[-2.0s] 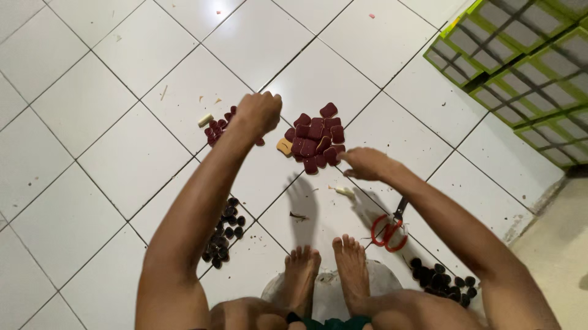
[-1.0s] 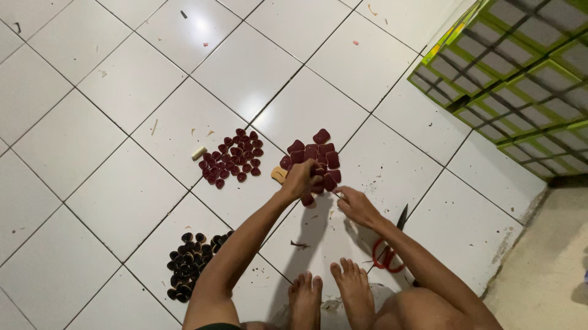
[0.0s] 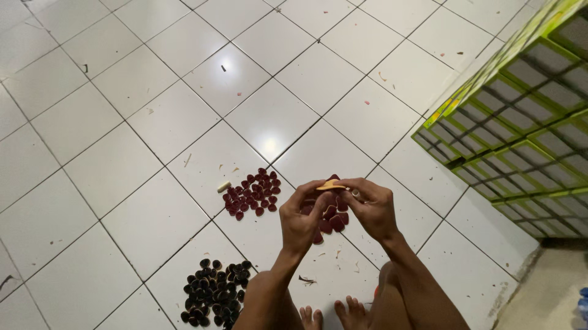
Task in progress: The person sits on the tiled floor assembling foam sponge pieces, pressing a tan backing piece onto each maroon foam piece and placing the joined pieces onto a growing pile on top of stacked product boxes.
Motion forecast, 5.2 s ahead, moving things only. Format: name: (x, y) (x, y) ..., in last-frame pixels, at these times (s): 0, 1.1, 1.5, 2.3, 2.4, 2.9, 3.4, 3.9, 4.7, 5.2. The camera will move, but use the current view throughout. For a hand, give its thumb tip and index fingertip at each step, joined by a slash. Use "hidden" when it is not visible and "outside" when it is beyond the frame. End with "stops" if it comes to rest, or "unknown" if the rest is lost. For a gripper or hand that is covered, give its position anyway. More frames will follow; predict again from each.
maroon foam piece with tan backing: (332, 185) (324, 193) (319, 195) (320, 203) (320, 204) (311, 205) (314, 205) (317, 204) (322, 221) (323, 227)
white thread spool: (356, 192) (356, 198) (349, 203) (347, 214) (346, 216) (341, 225) (344, 221) (341, 215) (347, 225) (349, 229)
left hand: (327, 198)/(323, 183) (317, 199)/(316, 188) (318, 201)/(310, 180) (316, 219)/(319, 209) (316, 218)/(318, 213) (308, 212)/(306, 206) (313, 214)/(307, 212) (312, 215)/(313, 211) (317, 225)/(314, 219) (324, 241)/(319, 222)
right hand: (341, 193)/(337, 183) (334, 196)/(334, 192) (331, 202)/(328, 193) (330, 208)/(324, 204) (329, 211)/(322, 207) (320, 215)/(318, 203) (323, 214)/(319, 207) (325, 211)/(318, 206) (326, 225)/(335, 206) (325, 227)/(329, 221)

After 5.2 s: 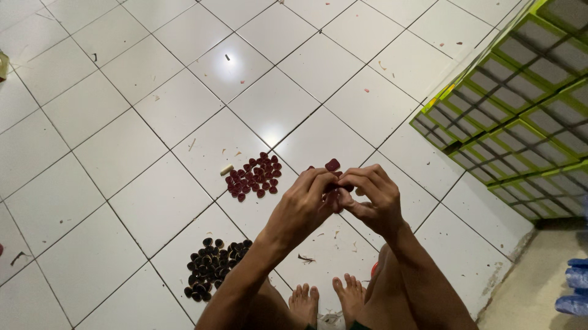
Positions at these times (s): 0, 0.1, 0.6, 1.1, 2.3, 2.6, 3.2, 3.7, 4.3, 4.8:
maroon foam piece with tan backing: (336, 187) (337, 188) (343, 192) (350, 176) (335, 176) (336, 177) (337, 175) (338, 182) (333, 198) (338, 195)
white thread spool: (363, 185) (363, 186) (364, 191) (377, 189) (365, 190) (364, 189) (368, 185) (368, 187) hidden hidden
left hand: (337, 202)/(333, 182) (342, 200)/(337, 183) (338, 208)/(343, 194) (347, 186)/(348, 181) (334, 181)/(328, 175) (334, 182)/(333, 179) (334, 184)/(334, 178) (336, 186)/(333, 184) (339, 206)/(330, 193) (341, 208)/(336, 192)
right hand: (339, 188)/(343, 180) (340, 189)/(343, 183) (346, 196)/(347, 186) (355, 183)/(368, 178) (342, 187)/(340, 180) (343, 186)/(337, 177) (344, 182)/(340, 177) (341, 188)/(338, 184) (335, 200)/(342, 192) (338, 199)/(345, 191)

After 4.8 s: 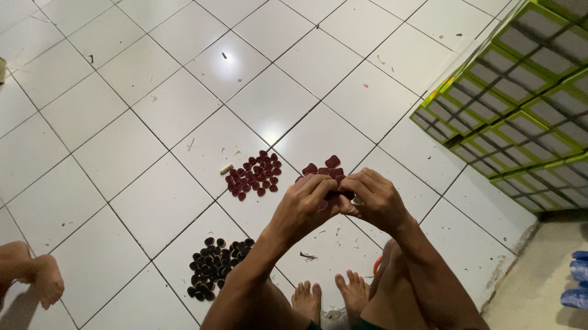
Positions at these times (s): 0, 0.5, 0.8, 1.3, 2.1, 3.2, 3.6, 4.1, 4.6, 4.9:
maroon foam piece with tan backing: (337, 191) (365, 214) (378, 204) (363, 174) (365, 171) (342, 163) (352, 170) (377, 198) (363, 182) (344, 181)
white thread spool: hidden hidden (391, 184) (422, 177) (402, 182) (399, 217) (408, 222) (414, 192) (383, 196) (359, 190)
left hand: (340, 204)/(335, 188) (361, 217)/(364, 211) (367, 209)/(368, 200) (358, 182)/(359, 177) (360, 177)/(357, 169) (334, 161)/(342, 167) (350, 174)/(353, 179) (371, 208)/(371, 194) (355, 188)/(353, 178) (347, 196)/(349, 183)
right hand: (337, 195)/(344, 187) (399, 161)/(382, 176) (399, 160)/(374, 164) (426, 156)/(397, 156) (380, 172)/(373, 166) (367, 204)/(366, 200) (373, 210)/(372, 204) (386, 186)/(382, 181) (358, 188)/(358, 182) (349, 181)/(355, 180)

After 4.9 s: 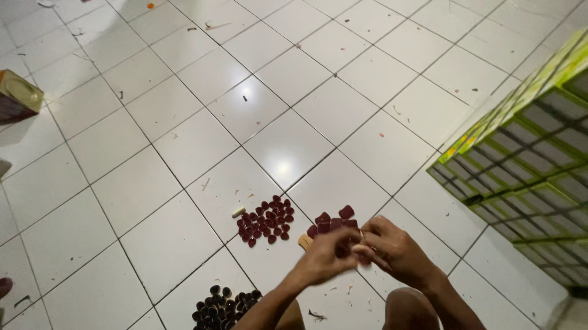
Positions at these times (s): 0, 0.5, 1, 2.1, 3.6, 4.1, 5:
maroon foam piece with tan backing: (356, 246) (319, 223) (326, 252) (322, 235) (316, 206) (280, 199) outside
white thread spool: (372, 257) (335, 241) (330, 258) (356, 237) (351, 211) (344, 198) outside
left hand: (359, 263)/(361, 247) (327, 221)/(315, 193) (336, 269)/(339, 227) (317, 246)/(302, 243) (305, 210)/(310, 205) (276, 209)/(274, 206) outside
right hand: (363, 250)/(368, 247) (338, 247)/(337, 236) (338, 264)/(331, 252) (345, 233)/(330, 222) (329, 214)/(324, 197) (302, 192)/(286, 172) outside

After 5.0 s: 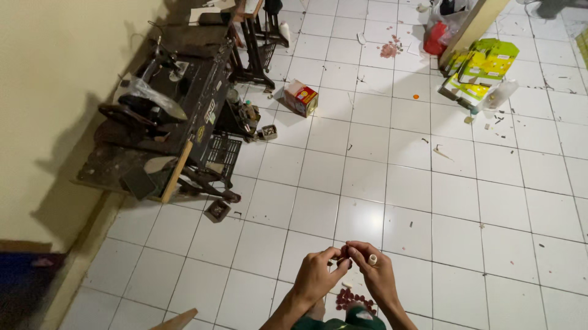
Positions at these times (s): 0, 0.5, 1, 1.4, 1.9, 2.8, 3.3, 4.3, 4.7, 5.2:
maroon foam piece with tan backing: (345, 255) (342, 167) (335, 99) (326, 100) (329, 107) hidden hidden hidden hidden hidden
white thread spool: (373, 259) (359, 168) (347, 101) (334, 101) (335, 108) (333, 133) (331, 150) (263, 303) outside outside
red and gold square tin can: (300, 98) (300, 98) (300, 98) (300, 98) (304, 104) (324, 124) (338, 138) (300, 298) outside outside
left hand: (349, 261)/(345, 255) (328, 172)/(319, 168) (325, 99)/(321, 94) (314, 103)/(313, 97) (322, 105)/(313, 88) unknown
right hand: (353, 251)/(348, 245) (348, 159)/(342, 163) (342, 92)/(337, 96) (332, 96)/(328, 97) (334, 101)/(330, 105) (336, 113)/(335, 122) (335, 139)/(330, 147) (286, 299)/(275, 298) outside outside

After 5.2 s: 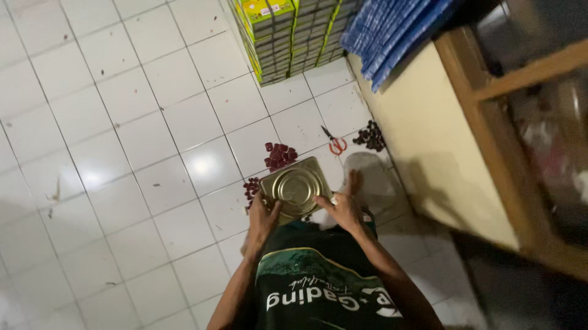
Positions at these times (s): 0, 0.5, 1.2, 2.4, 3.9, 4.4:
white thread spool: (334, 200) (354, 157) (325, 161) hidden (262, 147) (260, 150)
red and gold square tin can: (295, 190) (318, 176) (294, 181) (306, 147) hidden hidden
left hand: (279, 200)/(267, 189) (310, 193)/(292, 191) (291, 194)/(259, 194) (314, 151)/(296, 151) (268, 164)/(266, 168) (258, 180)/(255, 181)
right hand: (319, 200)/(337, 184) (340, 171)/(346, 166) (310, 172)/(326, 169) (311, 147)/(306, 141) (255, 158)/(266, 158) (254, 157)/(253, 161)

